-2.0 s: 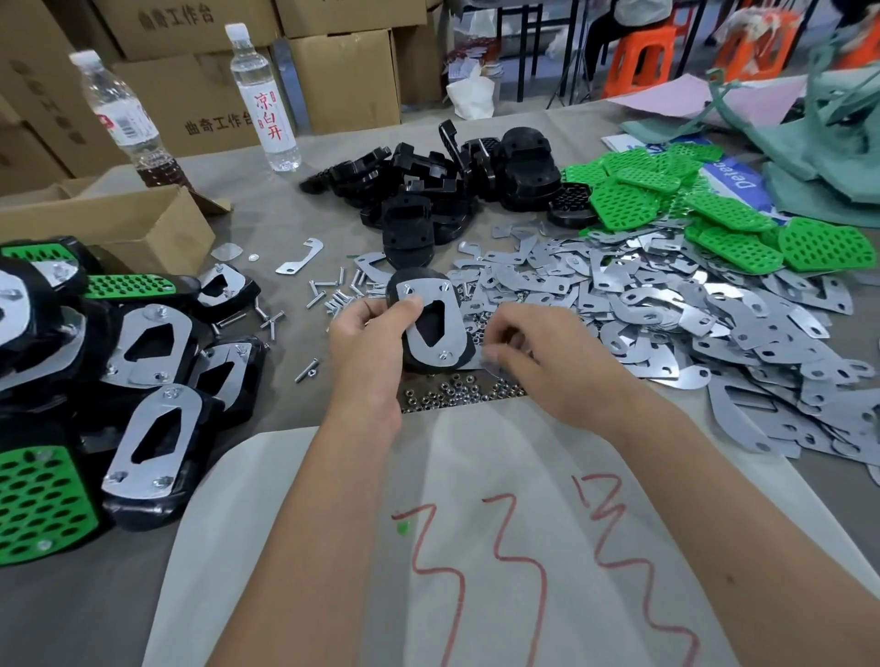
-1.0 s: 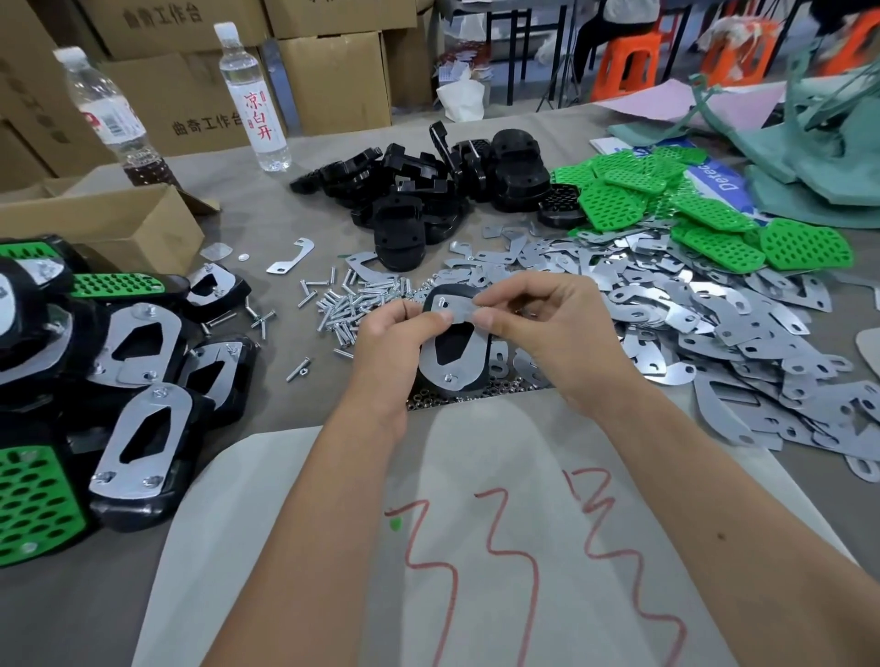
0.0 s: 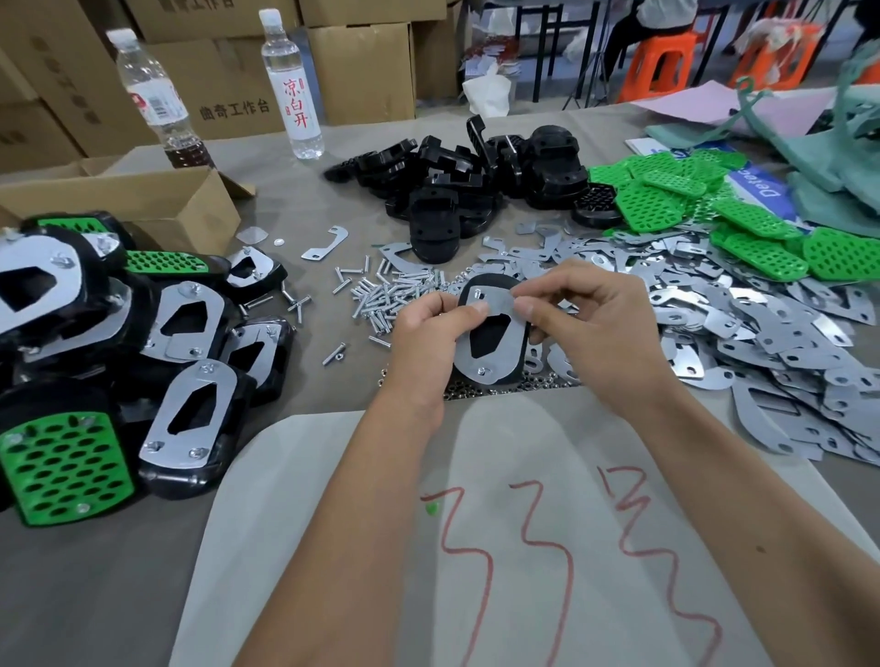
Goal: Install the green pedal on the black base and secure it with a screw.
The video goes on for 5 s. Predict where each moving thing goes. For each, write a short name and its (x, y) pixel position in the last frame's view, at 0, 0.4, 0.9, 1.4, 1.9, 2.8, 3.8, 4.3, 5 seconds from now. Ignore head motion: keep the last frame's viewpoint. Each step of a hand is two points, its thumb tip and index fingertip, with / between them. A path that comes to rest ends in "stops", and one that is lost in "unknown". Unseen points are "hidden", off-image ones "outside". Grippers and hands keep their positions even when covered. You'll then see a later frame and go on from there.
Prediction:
black pedal assembly with metal plate and green tread: (491, 331) (492, 327) (489, 326) (475, 321) (453, 312) (455, 310) (424, 315) (419, 313) (496, 356)
left hand: (489, 309)/(476, 314) (486, 305)/(475, 308) (498, 304)/(482, 305) (484, 295)/(467, 296) (459, 286)/(444, 289) (446, 290)/(438, 294) (402, 302)/(396, 319) (396, 300)/(393, 320) (497, 321)/(505, 320)
right hand: (514, 305)/(516, 295) (518, 299)/(514, 294) (510, 301)/(521, 298) (542, 266)/(516, 316) (541, 277)/(546, 343) (517, 319)/(516, 320) (507, 343)/(514, 348) (479, 360)/(482, 362) (505, 316)/(506, 294)

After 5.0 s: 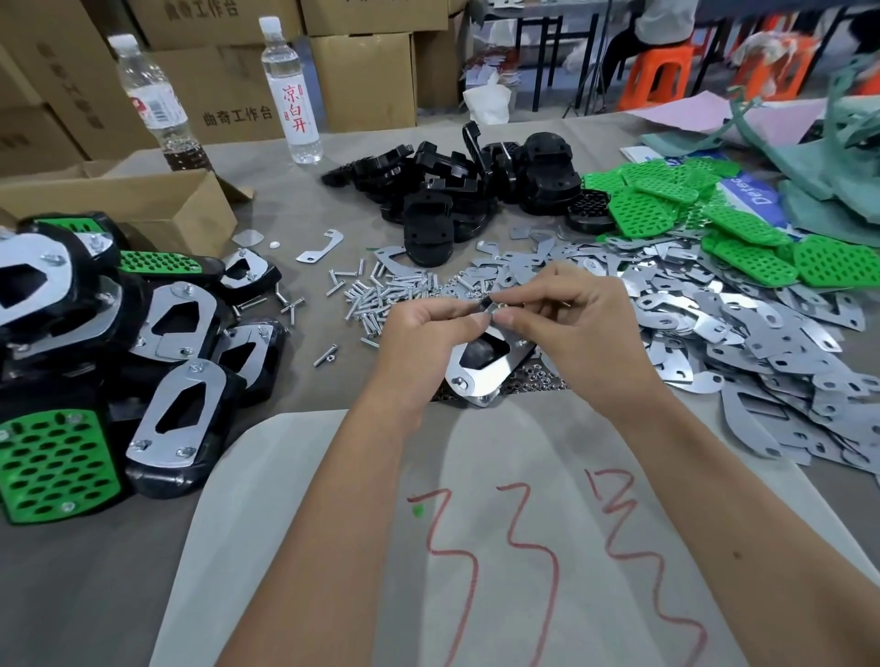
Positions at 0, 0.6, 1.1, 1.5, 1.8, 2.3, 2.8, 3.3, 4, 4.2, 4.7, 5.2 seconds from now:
black pedal assembly with metal plate and green tread: (485, 358) (485, 370) (479, 355) (453, 303) (405, 285) (402, 288) (357, 283) (350, 287) (467, 344) (468, 346) (471, 355) (475, 362)
small steel nut: (491, 311) (498, 327) (480, 349) (503, 471) (503, 471) (503, 471) (433, 491) (363, 510) (478, 299) (472, 304) (478, 312) (483, 322)
left hand: (487, 323)/(495, 322) (492, 333)/(496, 326) (475, 327)/(490, 326) (432, 287)/(438, 271) (387, 278)/(384, 248) (381, 278)/(381, 262) (340, 271)/(337, 262) (334, 278)/(329, 269) (467, 316)/(475, 319) (465, 316)/(475, 315) (476, 318)/(478, 331) (481, 328)/(487, 341)
right hand: (495, 318)/(495, 296) (494, 336)/(500, 323) (501, 319)/(496, 301) (516, 308)/(519, 316) (491, 388)/(493, 382) (446, 589)/(432, 545) (372, 596)/(388, 535) (368, 519)/(383, 499) (486, 305)/(482, 296) (484, 312)/(477, 305) (488, 319)/(484, 311) (495, 329)/(494, 317)

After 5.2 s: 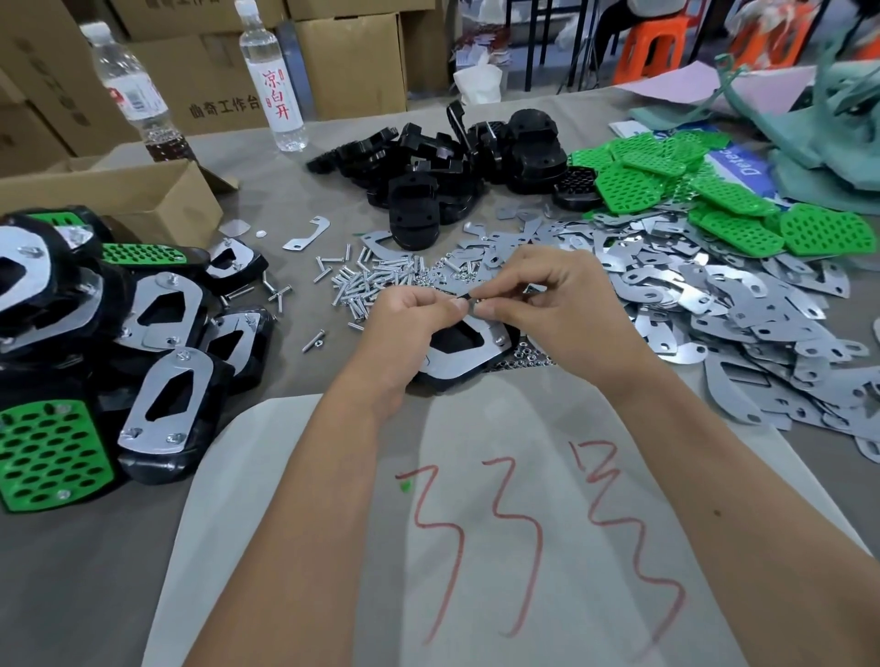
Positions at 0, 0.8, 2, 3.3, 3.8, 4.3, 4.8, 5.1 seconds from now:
black pedal assembly with metal plate and green tread: (461, 341) (457, 328) (439, 297) (440, 286) (437, 281) (432, 282) (429, 283) (481, 302)
left hand: (466, 307)/(472, 320) (458, 301)/(468, 315) (426, 288)/(411, 293) (448, 300)/(425, 285) (445, 295)/(419, 281) (437, 296)/(411, 288) (434, 299)/(409, 288) (477, 301)/(472, 271)
right hand: (479, 308)/(478, 296) (507, 253)/(499, 298) (496, 353)/(500, 348) (465, 307)/(467, 300) (461, 301)/(472, 298) (495, 250)/(468, 298) (520, 235)/(524, 327) (502, 267)/(513, 255)

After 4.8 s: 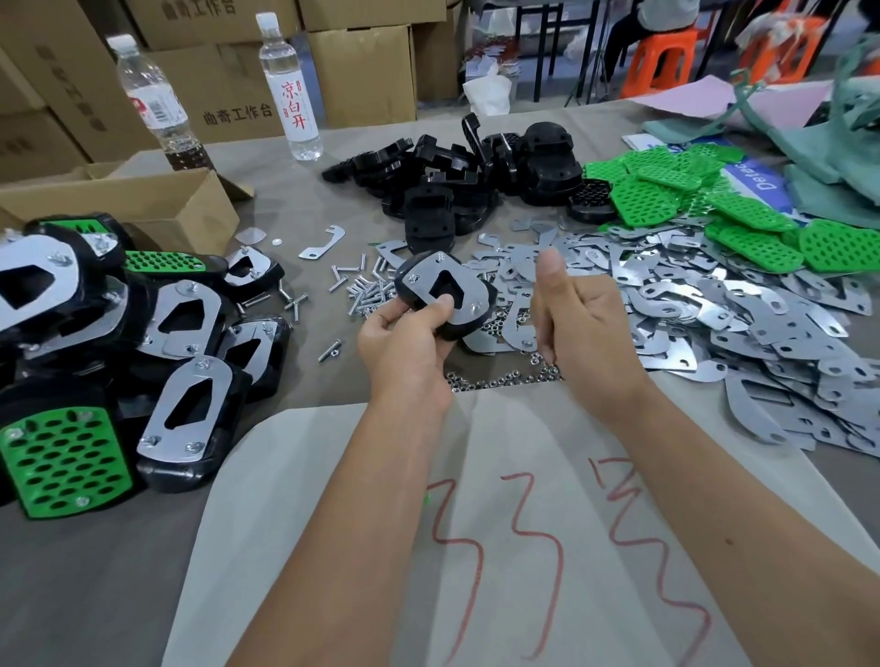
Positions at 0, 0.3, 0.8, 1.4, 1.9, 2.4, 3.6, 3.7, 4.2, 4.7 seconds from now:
black pedal assembly with metal plate and green tread: (445, 294) (499, 315) (499, 336) (506, 328) (512, 331) (485, 305) (477, 312) stops
left hand: (451, 310)/(425, 299) (495, 314)/(491, 284) (493, 317)/(508, 300) (494, 313)/(496, 299) (499, 320)/(500, 306) (466, 283)/(441, 290) (420, 296)/(422, 311) (418, 301)/(422, 310) (422, 287)/(418, 316) (435, 282)/(418, 317)
right hand: (542, 250)/(543, 341) (520, 280)/(532, 268) (517, 294)/(507, 289) (535, 258)/(498, 280) (538, 263)/(506, 285) (507, 301)/(497, 278) (494, 335)/(488, 282) (494, 330)/(485, 281) (497, 326)/(491, 278) (499, 324)/(491, 277)

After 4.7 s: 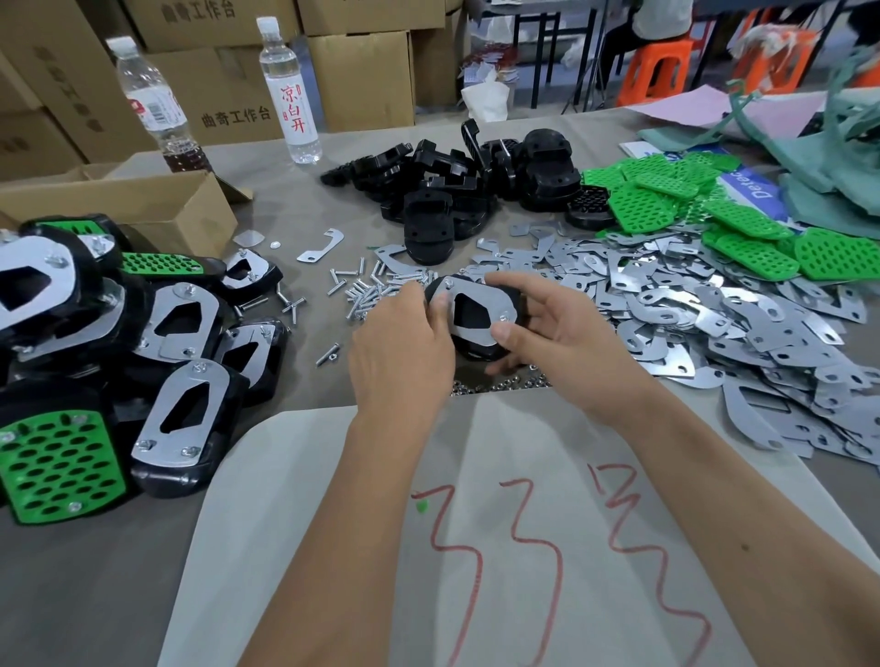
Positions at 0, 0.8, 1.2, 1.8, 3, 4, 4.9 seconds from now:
black pedal assembly with metal plate and green tread: (476, 316) (480, 311) (482, 310) (482, 311) (502, 307) (487, 329) (478, 322)
left hand: (434, 287)/(417, 321) (438, 290)/(421, 306) (431, 300)/(424, 309) (442, 291)/(422, 310) (465, 297)/(450, 317) (440, 305)/(432, 320) (429, 284)/(422, 316)
right hand: (499, 329)/(490, 282) (506, 322)/(497, 281) (507, 315)/(499, 279) (508, 309)/(499, 278) (536, 281)/(520, 272) (515, 301)/(499, 277) (496, 313)/(492, 277)

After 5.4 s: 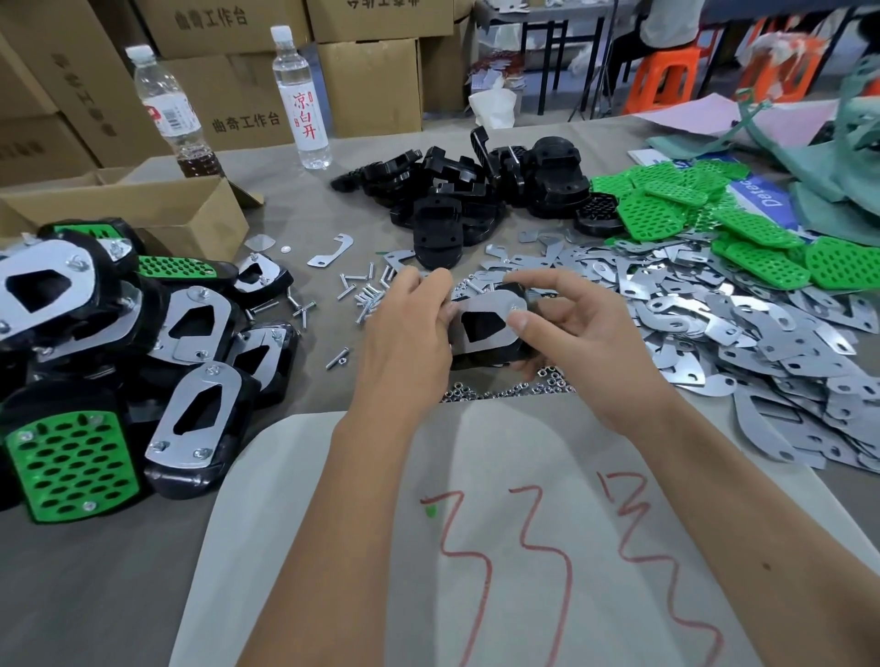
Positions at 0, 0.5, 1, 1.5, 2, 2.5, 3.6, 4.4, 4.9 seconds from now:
black pedal assembly with metal plate and green tread: (488, 327) (507, 316) (518, 324) (508, 318) (505, 318) (498, 317) (132, 227) (135, 234) (135, 234)
black plastic base: (437, 231) (437, 231) (437, 231) (437, 231) (437, 231) (437, 231) (437, 231) (440, 223) (605, 272)
left hand: (443, 298)/(437, 314) (503, 292)/(485, 319) (499, 319)/(506, 319) (491, 318)/(490, 319) (497, 314)/(490, 316) (487, 300)/(478, 323) (59, 221)/(35, 205) (379, 254)/(385, 241) (617, 237)/(584, 251)
right hand: (512, 315)/(507, 282) (491, 353)/(496, 294) (498, 343)/(492, 303) (497, 343)/(488, 302) (489, 340)/(487, 297) (482, 350)/(486, 291) (134, 236)/(148, 252) (424, 250)/(440, 233) (681, 223)/(691, 254)

